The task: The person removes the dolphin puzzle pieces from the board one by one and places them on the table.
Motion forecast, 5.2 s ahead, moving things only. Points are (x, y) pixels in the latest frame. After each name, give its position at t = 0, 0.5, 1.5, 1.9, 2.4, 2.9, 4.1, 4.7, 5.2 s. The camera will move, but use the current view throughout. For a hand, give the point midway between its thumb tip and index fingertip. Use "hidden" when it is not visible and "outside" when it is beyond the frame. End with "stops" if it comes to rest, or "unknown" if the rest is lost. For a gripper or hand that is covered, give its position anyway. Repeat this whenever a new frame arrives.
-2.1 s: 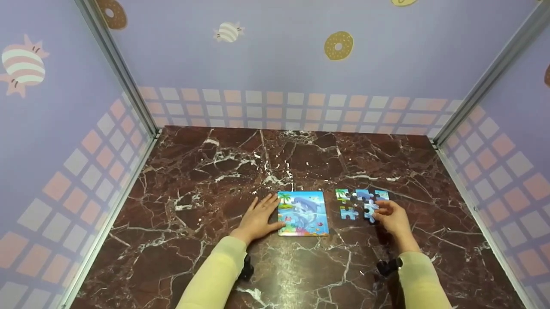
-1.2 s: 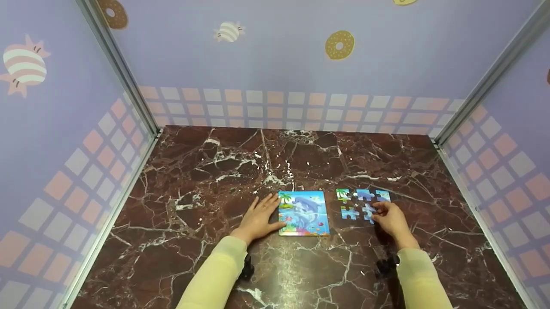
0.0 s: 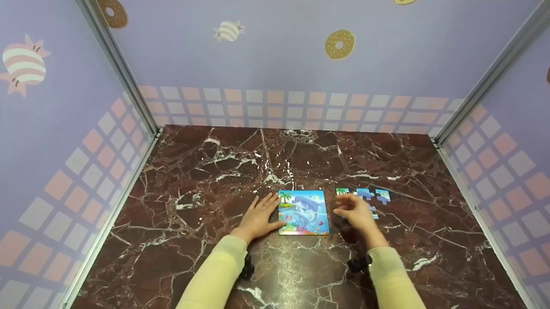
blue water edge puzzle piece: (321, 211) (321, 211) (318, 212) (317, 213) (318, 216) (326, 214) (390, 209) (392, 214) (391, 215)
right hand: (332, 201) (314, 209) (311, 212) (311, 210) (312, 212) (321, 209) (387, 204) (390, 209) (390, 208)

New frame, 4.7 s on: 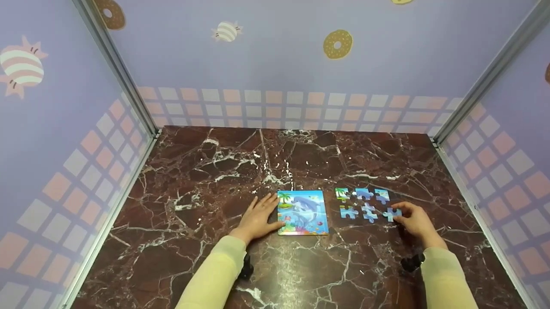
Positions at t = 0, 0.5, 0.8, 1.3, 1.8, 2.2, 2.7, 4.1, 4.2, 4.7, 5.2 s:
corner puzzle piece with green seaweed: (286, 227) (286, 227) (286, 227) (286, 227) (286, 227) (286, 227) (286, 227) (289, 223) (290, 222) (321, 215) (349, 222)
right hand: (389, 209) (389, 208) (388, 201) (355, 196) (311, 206) (291, 213) (288, 221) (292, 215) (293, 214) (322, 211) (350, 218)

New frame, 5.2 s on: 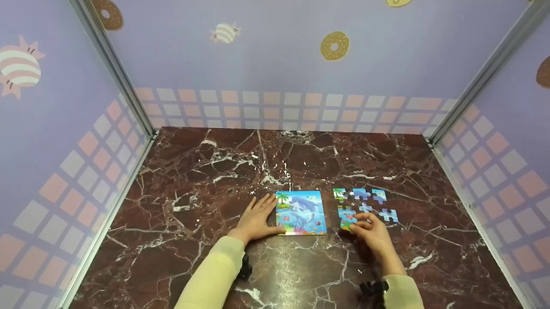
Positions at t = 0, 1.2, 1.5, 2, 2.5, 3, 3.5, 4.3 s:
corner puzzle piece with green seaweed: (347, 221) (350, 232) stops
right hand: (348, 218) (349, 229) (349, 227) (336, 216) (311, 212) (302, 217) stops

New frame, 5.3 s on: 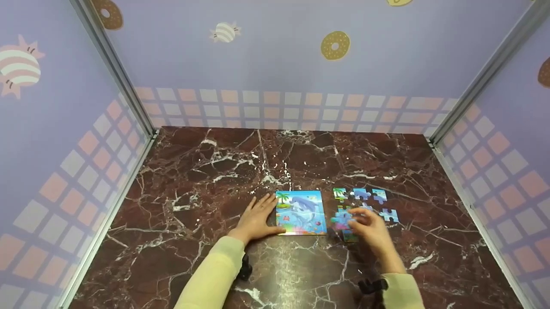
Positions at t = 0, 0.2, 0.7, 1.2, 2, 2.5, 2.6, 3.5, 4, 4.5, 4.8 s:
blue puzzle piece with pink coral: (342, 221) (358, 222) (374, 232) stops
blue corner puzzle piece with red fish: (318, 227) (318, 227) (318, 227) (318, 227) (318, 227) (318, 227) (318, 227) (318, 227) (317, 224) (319, 223) (331, 220)
right hand: (344, 214) (359, 215) (375, 224) (375, 226) (377, 217) (350, 210) (342, 210) (311, 217) (309, 217) (315, 211) (329, 211)

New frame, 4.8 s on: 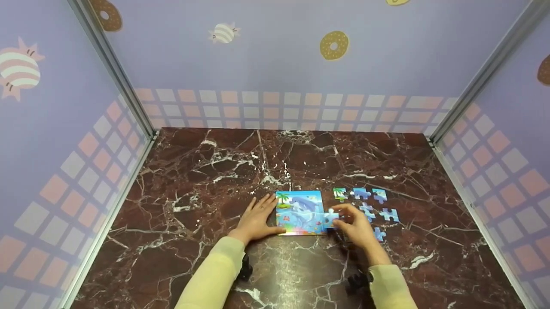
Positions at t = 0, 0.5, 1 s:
blue corner puzzle piece with red fish: (331, 220) (368, 218) (391, 227)
right hand: (329, 211) (367, 211) (391, 218)

